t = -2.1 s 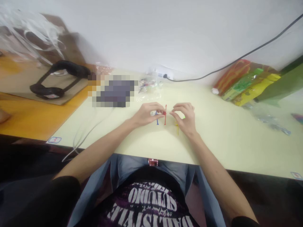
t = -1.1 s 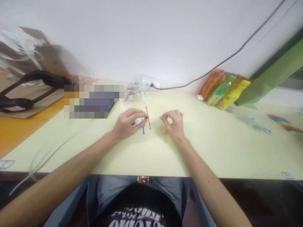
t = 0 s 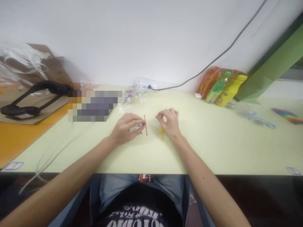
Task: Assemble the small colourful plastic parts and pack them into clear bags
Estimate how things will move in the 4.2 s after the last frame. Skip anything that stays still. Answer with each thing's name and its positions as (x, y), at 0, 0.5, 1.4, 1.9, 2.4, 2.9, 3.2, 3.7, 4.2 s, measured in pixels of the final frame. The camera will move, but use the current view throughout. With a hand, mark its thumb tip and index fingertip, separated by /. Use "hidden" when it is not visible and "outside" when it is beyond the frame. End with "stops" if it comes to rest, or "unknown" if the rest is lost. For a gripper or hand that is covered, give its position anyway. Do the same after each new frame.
red plastic stick toy: (145, 125) (147, 131) (145, 130) (146, 129) (143, 127) (144, 130) stops
blue plastic stick toy: (141, 127) (141, 127) (141, 127) (137, 122) (136, 125) (131, 127) (130, 125) hidden hidden
left hand: (143, 127)/(146, 123) (145, 133)/(148, 131) (129, 121)/(131, 112) (140, 127)/(143, 120) (141, 127)/(141, 120) (136, 128)/(138, 122) (134, 125)/(138, 120) (159, 130)/(161, 124) (155, 131)/(156, 127)
right hand: (157, 116)/(158, 118) (158, 116)/(159, 118) (151, 120)/(152, 122) (143, 129)/(145, 127) (142, 127)/(143, 125) (146, 130)/(142, 132) (147, 128)/(141, 126) (159, 117)/(160, 121) (157, 126)/(157, 127)

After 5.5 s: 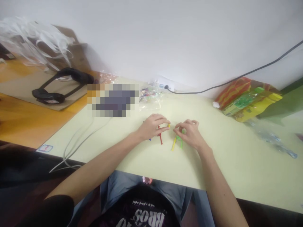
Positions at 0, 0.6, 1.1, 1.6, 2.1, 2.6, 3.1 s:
yellow plastic stick: (174, 143) (175, 143) (171, 140) (169, 141) (174, 129) stops
yellow suction cup piece: (169, 125) (169, 125) (169, 126) (167, 122) (168, 119) (171, 123) (171, 125)
left hand: (170, 129)/(170, 125) (170, 129)/(170, 125) (169, 129)/(171, 125) (167, 126)/(170, 121) (167, 123)/(168, 119) (170, 127)/(171, 122) (171, 128)/(171, 124)
right hand: (175, 130)/(175, 131) (176, 134)/(178, 136) (170, 133)/(169, 135) (167, 139)/(168, 141) (173, 124)/(172, 127) (173, 123)/(173, 124) (173, 124)/(174, 127)

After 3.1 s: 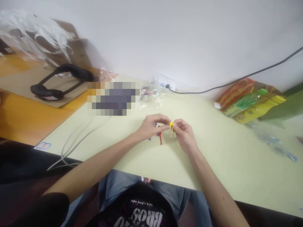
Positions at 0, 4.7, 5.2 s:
yellow plastic stick: (172, 129) (166, 141) (166, 141)
yellow suction cup piece: (171, 125) (167, 137) (167, 137)

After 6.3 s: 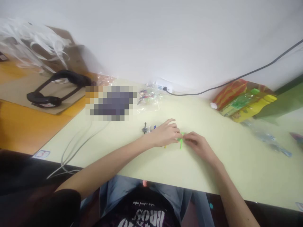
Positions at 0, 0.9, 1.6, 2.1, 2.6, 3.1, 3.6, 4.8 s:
green plastic stick: (181, 141) (185, 132) (172, 125) (173, 128) (174, 136) (174, 132) (174, 134) (180, 130)
green suction cup piece: (180, 138) (163, 119) (170, 124) (171, 127) (173, 132) (174, 131) (173, 133) (178, 128)
left hand: (178, 140)/(181, 139) (163, 123)/(165, 118) (169, 128)/(170, 122) (172, 130)/(171, 125) (174, 134)/(174, 130) (170, 132)/(173, 130) (170, 133)/(174, 132) (165, 127)/(170, 122)
right hand: (184, 141)/(180, 139) (186, 133)/(186, 134) (172, 124)/(173, 124) (173, 127)/(174, 126) (173, 131)/(176, 129) (177, 127)/(175, 122) (173, 130)/(172, 127) (180, 127)/(178, 121)

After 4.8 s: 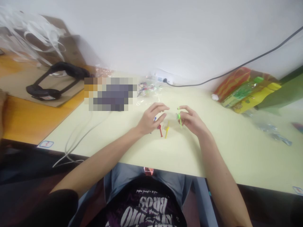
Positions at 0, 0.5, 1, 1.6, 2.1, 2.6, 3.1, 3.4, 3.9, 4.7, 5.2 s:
green plastic stick: (180, 117) (179, 128) (175, 132) stops
green suction cup piece: (178, 117) (177, 126) (175, 130) stops
black plastic stick toy: (145, 120) (145, 120) (145, 120) (145, 120) (147, 119) (157, 124) (158, 120) (166, 100) (169, 105) (166, 109) (166, 106)
small clear plastic bag: (151, 99) (151, 98) (150, 99) (151, 101) (149, 106) (141, 117) (144, 111) (146, 110) stops
left hand: (165, 115)/(170, 110) (146, 98)/(149, 96) (140, 96)/(144, 94) (146, 108)/(147, 104) (147, 111)/(148, 106) (138, 129)/(141, 119) (151, 121)/(154, 114) (157, 114)/(160, 111) (155, 113)/(157, 113) (154, 113)/(156, 113) (153, 111)/(155, 112)
right hand: (180, 116)/(178, 110) (176, 125)/(176, 126) (177, 128)/(176, 128) (164, 119)/(164, 118) (146, 129)/(144, 125) (161, 131)/(156, 132) (159, 127)/(156, 128) (166, 107)/(169, 107) (169, 111)/(168, 108) (172, 109)/(166, 108) (171, 108)/(168, 111)

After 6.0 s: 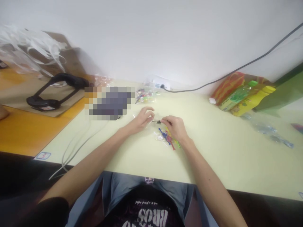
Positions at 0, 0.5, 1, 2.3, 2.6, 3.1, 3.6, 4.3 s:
black plastic stick toy: (158, 122) (156, 122) (164, 116) (153, 122) (149, 122) (145, 124) (144, 123) (144, 121)
small clear plastic bag: (145, 119) (144, 119) (145, 119) (147, 122) (150, 123) (149, 123) (149, 122) (148, 120)
left hand: (152, 118)/(154, 120) (153, 118)/(154, 121) (153, 118)/(154, 119) (154, 124)/(157, 114) (153, 135)/(156, 114) (152, 132)/(155, 113) (152, 132)/(155, 112) (152, 130)/(153, 111)
right hand: (162, 120)/(161, 123) (165, 123)/(159, 121) (172, 115)/(171, 116) (155, 123)/(155, 124) (156, 122)/(158, 121) (151, 122)/(150, 121) (149, 122)/(148, 121) (146, 123)/(146, 123)

